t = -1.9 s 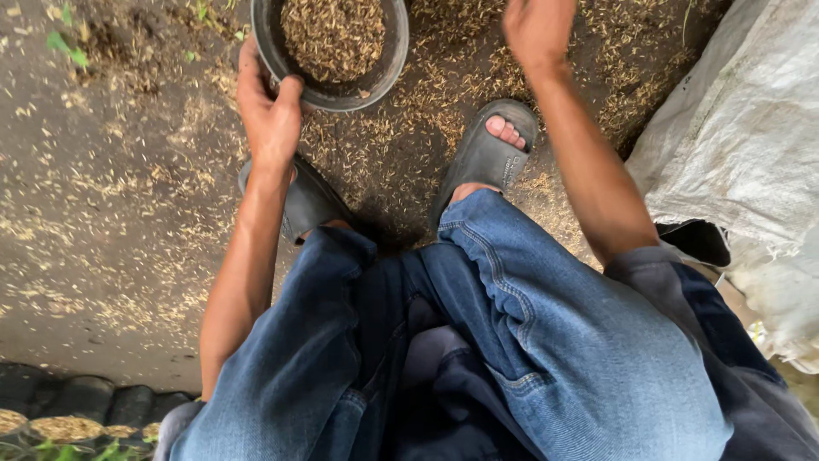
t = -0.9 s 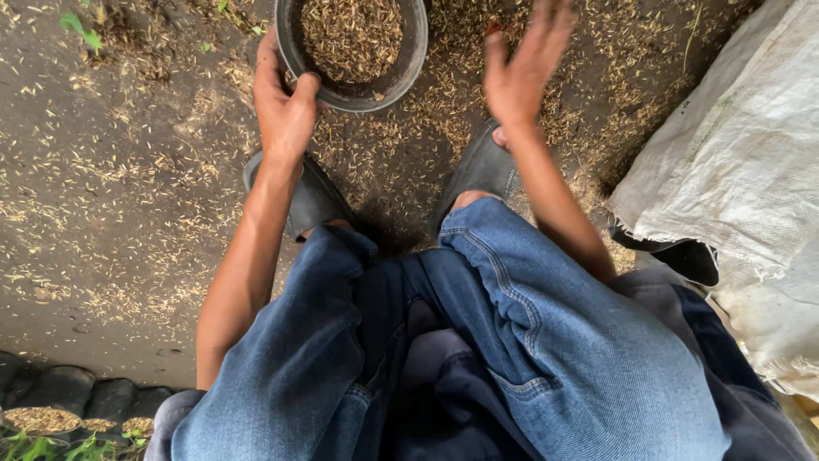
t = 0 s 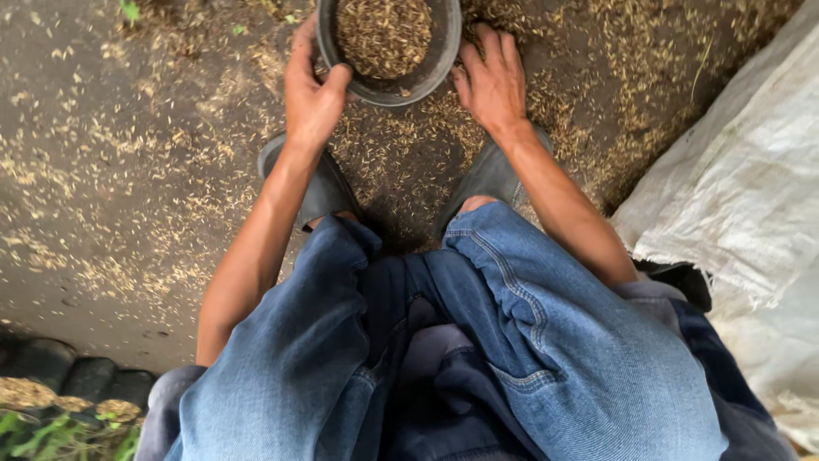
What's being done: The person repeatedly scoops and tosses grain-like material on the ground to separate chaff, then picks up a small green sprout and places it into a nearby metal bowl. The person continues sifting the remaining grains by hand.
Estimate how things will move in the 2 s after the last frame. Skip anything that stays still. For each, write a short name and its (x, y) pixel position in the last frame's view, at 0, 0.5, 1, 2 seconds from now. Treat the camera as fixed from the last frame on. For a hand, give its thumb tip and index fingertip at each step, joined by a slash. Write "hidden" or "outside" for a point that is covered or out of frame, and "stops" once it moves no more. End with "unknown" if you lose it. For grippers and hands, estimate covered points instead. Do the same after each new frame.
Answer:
right hand: (460, 69)/(466, 39) (509, 14)/outside (508, 20)/outside (467, 111)/(449, 83)

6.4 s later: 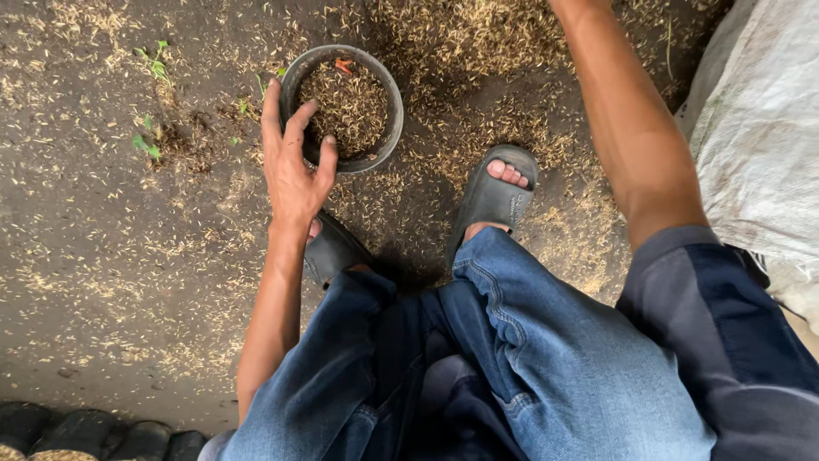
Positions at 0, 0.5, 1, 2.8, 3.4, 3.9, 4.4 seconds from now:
round dark gray pot: (340, 109) (340, 109) (340, 109) (337, 108) (329, 116) (310, 121) (310, 121)
handful of rice husks: hidden hidden hidden (513, 24) (299, 130) (300, 121) (300, 121)
left hand: (325, 138)/(312, 101) (325, 137)/(310, 100) (324, 137)/(310, 100) (296, 132)/(270, 100) (296, 129)/(275, 99) (294, 137)/(264, 102) (354, 153)/(345, 125)

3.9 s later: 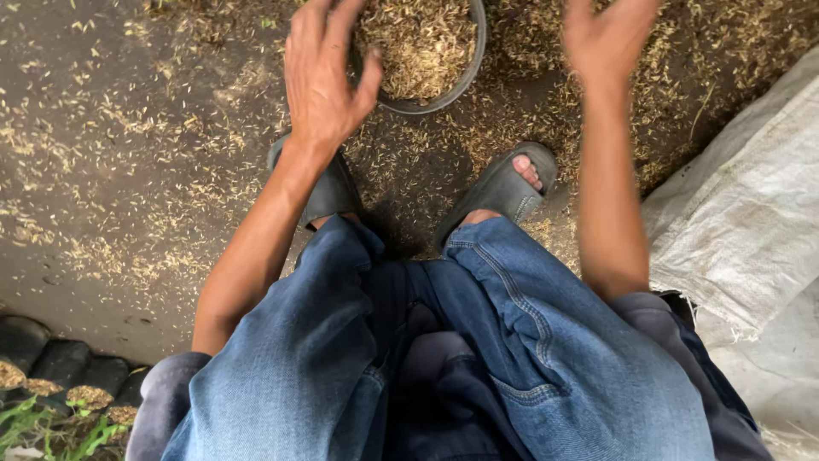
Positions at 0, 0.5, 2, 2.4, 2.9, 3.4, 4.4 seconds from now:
left hand: (371, 57)/(363, 4) (424, 101)/(428, 68) (443, 98)/(449, 43) (440, 103)/(439, 36) (414, 126)/(412, 70) (412, 91)/(399, 28) (405, 61)/outside

